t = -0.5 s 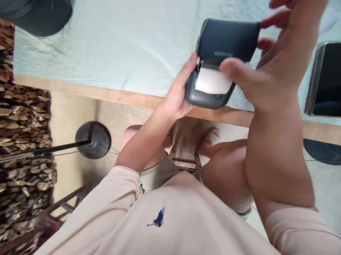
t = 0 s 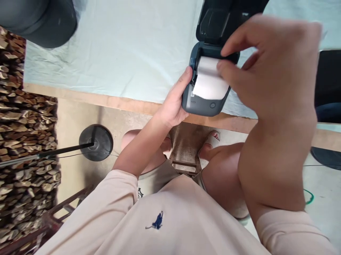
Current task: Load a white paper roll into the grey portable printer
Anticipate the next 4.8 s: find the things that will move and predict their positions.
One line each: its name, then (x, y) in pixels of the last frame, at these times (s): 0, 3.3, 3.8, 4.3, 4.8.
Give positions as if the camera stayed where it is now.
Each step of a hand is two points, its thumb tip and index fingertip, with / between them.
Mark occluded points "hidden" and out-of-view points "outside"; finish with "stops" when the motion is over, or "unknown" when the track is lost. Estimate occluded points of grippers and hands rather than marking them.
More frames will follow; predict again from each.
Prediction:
white paper roll with narrow core: (211, 73) hidden (247, 66) stops
white paper roll with wide core: hidden (244, 37) (213, 71) (211, 82) (205, 100)
left hand: (191, 63)/(213, 70) (188, 65)/(203, 74) (193, 69)/(208, 68) (203, 87)/(206, 76) (193, 76)/(204, 73)
right hand: (228, 65)/(222, 56) (234, 68)/outside (222, 77)/(218, 70) (265, 39)/(246, 24) unknown

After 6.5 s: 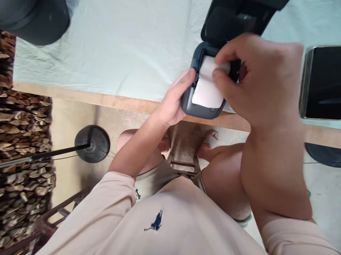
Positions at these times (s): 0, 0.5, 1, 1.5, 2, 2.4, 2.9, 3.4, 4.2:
white paper roll with narrow core: (243, 60) (243, 60) (243, 60) (243, 62) (228, 66) (211, 69) (213, 84) (198, 99) (202, 98)
white paper roll with wide core: (212, 78) (300, 45) (283, 55) (306, 59) stops
left hand: (195, 65)/(213, 66) (189, 62)/(206, 74) (188, 61)/(200, 73) (187, 61)/(208, 70) (189, 61)/(208, 71) (193, 65)/(204, 74) (206, 90)/(208, 71) (193, 68)/(203, 66) (185, 62)/(207, 70)
right hand: (222, 76)/(219, 64) (311, 45)/(295, 13) (269, 69)/(305, 36) (234, 67)/(238, 45) unknown

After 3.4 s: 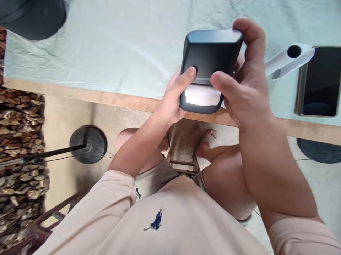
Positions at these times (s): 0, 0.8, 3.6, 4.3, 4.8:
grey portable printer: (208, 73) (211, 75) (210, 75) (211, 76) (216, 79)
white paper roll with narrow core: (202, 94) (205, 94) (242, 64) hidden hidden
white paper roll with wide core: (287, 60) (287, 60) hidden (212, 77) (213, 100)
left hand: (196, 64)/(207, 62) (188, 59)/(209, 66) (193, 60)/(209, 71) (206, 78)/(209, 68) (204, 81)/(209, 57)
right hand: (213, 79)/(233, 28) (217, 91)/(240, 21) unknown

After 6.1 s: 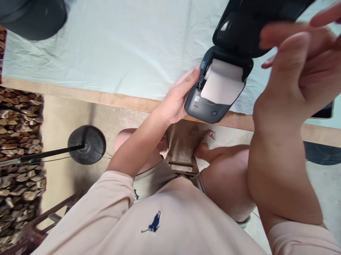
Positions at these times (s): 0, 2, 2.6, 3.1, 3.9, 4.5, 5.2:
grey portable printer: (217, 85) (194, 70) (198, 69) (207, 75) (212, 78) (217, 87) (214, 85)
white paper roll with narrow core: hidden (217, 88) (260, 44) (272, 45) (237, 76) (284, 29) (218, 73)
white paper roll with wide core: (224, 80) (285, 45) stops
left hand: (197, 64)/(212, 72) (170, 55)/(195, 61) (172, 56)/(199, 59) (190, 68)/(200, 56) (206, 74)/(200, 54) (204, 74)/(213, 65) (202, 72)/(211, 66)
right hand: (237, 75)/(244, 43) (219, 94)/(213, 83) (272, 48)/(253, 41) (281, 48)/(278, 12) (229, 79)/(241, 50) (280, 45)/(300, 37) (225, 79)/(228, 72)

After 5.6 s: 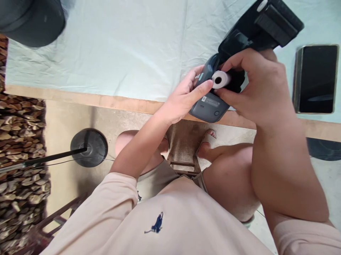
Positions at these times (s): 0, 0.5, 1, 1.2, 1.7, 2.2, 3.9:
grey portable printer: (214, 91) (214, 88) (213, 86) (213, 86) (214, 84) (216, 85) (212, 78)
white paper roll with narrow core: (222, 79) (230, 71) (230, 70) (229, 71) (219, 76) (220, 74) (200, 100)
left hand: (208, 77)/(214, 66) (207, 76)/(213, 63) (207, 76)/(213, 62) (208, 76)/(213, 63) (204, 73)/(210, 64) (207, 78)/(215, 62) (198, 68)/(204, 58)
right hand: (219, 89)/(222, 74) (216, 83)/(229, 65) (216, 84)/(229, 67) (216, 86)/(228, 70) (224, 71)/(222, 74) (229, 73)/(227, 68) (236, 63)/(236, 38)

